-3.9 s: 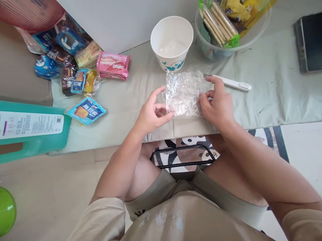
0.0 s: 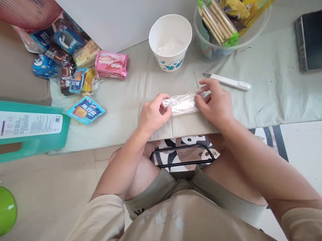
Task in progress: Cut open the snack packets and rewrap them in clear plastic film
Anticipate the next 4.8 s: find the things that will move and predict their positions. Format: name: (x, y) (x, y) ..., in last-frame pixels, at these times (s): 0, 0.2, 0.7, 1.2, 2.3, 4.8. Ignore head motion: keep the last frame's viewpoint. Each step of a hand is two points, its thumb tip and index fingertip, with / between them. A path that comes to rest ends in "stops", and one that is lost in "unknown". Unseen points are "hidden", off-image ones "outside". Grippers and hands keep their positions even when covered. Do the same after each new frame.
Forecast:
small folded clear plastic film: (182, 104) (182, 103) (176, 104) (179, 102) (178, 111) hidden
left hand: (166, 108)/(169, 100) (165, 105)/(167, 98) (168, 103)/(171, 101) (168, 103)/(169, 94) (186, 103)/(169, 117) unknown
right hand: (197, 96)/(197, 84) (199, 97)/(197, 83) (184, 112)/(177, 99) (185, 107)/(183, 110) (181, 108)/(192, 118) (196, 73)/(199, 80)

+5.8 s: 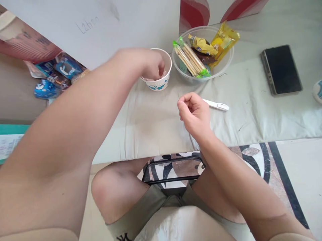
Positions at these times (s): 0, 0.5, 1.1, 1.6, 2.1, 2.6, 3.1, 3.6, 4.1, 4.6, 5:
large clear plastic film sheet: hidden (76, 132) (112, 140) (168, 114) (157, 108) (154, 108) (145, 106) (136, 102) (146, 107) (160, 121) (168, 123)
blue snack packet: hidden (69, 136) (75, 153) (153, 119) (141, 112) (136, 115) (126, 114) (131, 116) (130, 119) (150, 130) (165, 135)
yellow snack packet: hidden hidden (95, 144) (164, 114) (153, 108) (147, 109) (138, 106) (132, 103) (141, 108) (157, 123) (167, 126)
white utility knife: (214, 104) (214, 104) (214, 104) (214, 104) (204, 103) (163, 114) (164, 119) (168, 123) (187, 109) (194, 105) (199, 107)
left hand: (158, 76)/(161, 69) (82, 130)/(68, 124) (96, 157)/(107, 128) (171, 126)/(169, 115) (158, 115)/(154, 107) (153, 117)/(148, 106) (144, 112)/(142, 106) (131, 109)/(136, 102) (147, 115)/(141, 108) (156, 124)/(148, 111) (162, 126)/(162, 121)
right hand: (177, 102)/(180, 107) (158, 116)/(160, 118) (154, 121)/(155, 123) (175, 127)/(180, 122) (204, 108)/(205, 106) (164, 121)/(166, 127) (165, 128)/(166, 134) (170, 129)/(174, 137) (190, 115)/(189, 111) (195, 109)/(191, 102) (180, 124)/(171, 109)

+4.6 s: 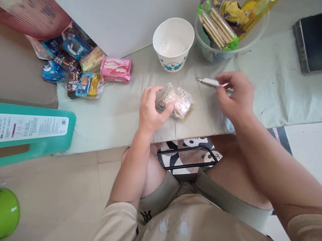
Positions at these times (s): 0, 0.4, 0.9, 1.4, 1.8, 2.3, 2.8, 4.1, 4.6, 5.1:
large clear plastic film sheet: (177, 101) (185, 104) (186, 102) (179, 94) (182, 95) (183, 93) (190, 91) (180, 97) (189, 90) (180, 102)
blue snack packet: (169, 108) (184, 115) (183, 114) (183, 108) stops
yellow snack packet: (177, 102) (185, 106) (186, 104) (187, 97) stops
left hand: (173, 104)/(164, 90) (178, 107)/(178, 102) (166, 95)/(164, 98) (150, 83)/(148, 83) (146, 88)/(141, 95) (155, 98)/(139, 83) (166, 89)/(157, 87) (153, 113)/(152, 120) (188, 100)/(190, 102) (161, 113)/(162, 88)
right hand: (215, 88)/(211, 80) (197, 105)/(189, 88) (205, 99)/(200, 94) (212, 106)/(206, 97) (223, 93)/(223, 94) (230, 61)/(235, 54) (194, 101)/(189, 88) (190, 121)/(184, 123) (188, 126)/(183, 130) unknown

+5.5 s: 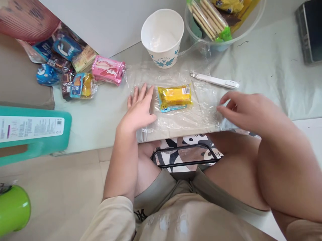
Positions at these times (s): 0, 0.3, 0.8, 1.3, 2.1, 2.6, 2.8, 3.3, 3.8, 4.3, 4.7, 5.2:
blue snack packet: (172, 108) (172, 108) (172, 108) (159, 103) (164, 96) outside outside outside outside outside (217, 8) (217, 8)
yellow snack packet: (175, 96) (175, 96) (175, 96) (170, 100) (174, 97) (306, 6) outside outside outside outside outside outside
left hand: (151, 117)/(153, 87) (150, 117)/(154, 87) (149, 114)/(152, 86) (152, 106)/(158, 87) (162, 103)/(162, 92) (163, 104)/(161, 92) (163, 104)/(162, 92) (163, 106)/(162, 91) stops
right hand: (218, 110)/(219, 109) (212, 100)/(207, 92) (218, 91)/(214, 86) (171, 108)/(162, 88) (170, 106)/(164, 85) (249, 36)/outside (250, 21)/outside outside (246, 15)/outside (237, 8)/outside outside (218, 22)/outside

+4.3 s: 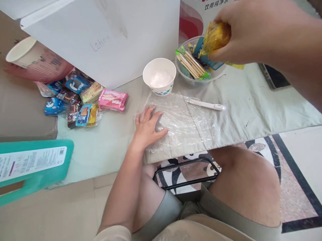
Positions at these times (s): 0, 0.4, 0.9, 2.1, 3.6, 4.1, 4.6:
large clear plastic film sheet: (180, 124) (180, 124) (180, 124) (180, 124) (179, 128) (174, 125) (171, 121)
blue snack packet: (205, 54) (200, 62) stops
yellow snack packet: (217, 37) (223, 29) (204, 48) (213, 52) (215, 55) stops
right hand: (214, 61)/(214, 43) (214, 54)/(218, 40) (203, 67)/(203, 30) (220, 66)/(225, 54) (191, 118)/(191, 109) (210, 102)/(213, 104) (191, 116)/(200, 112)

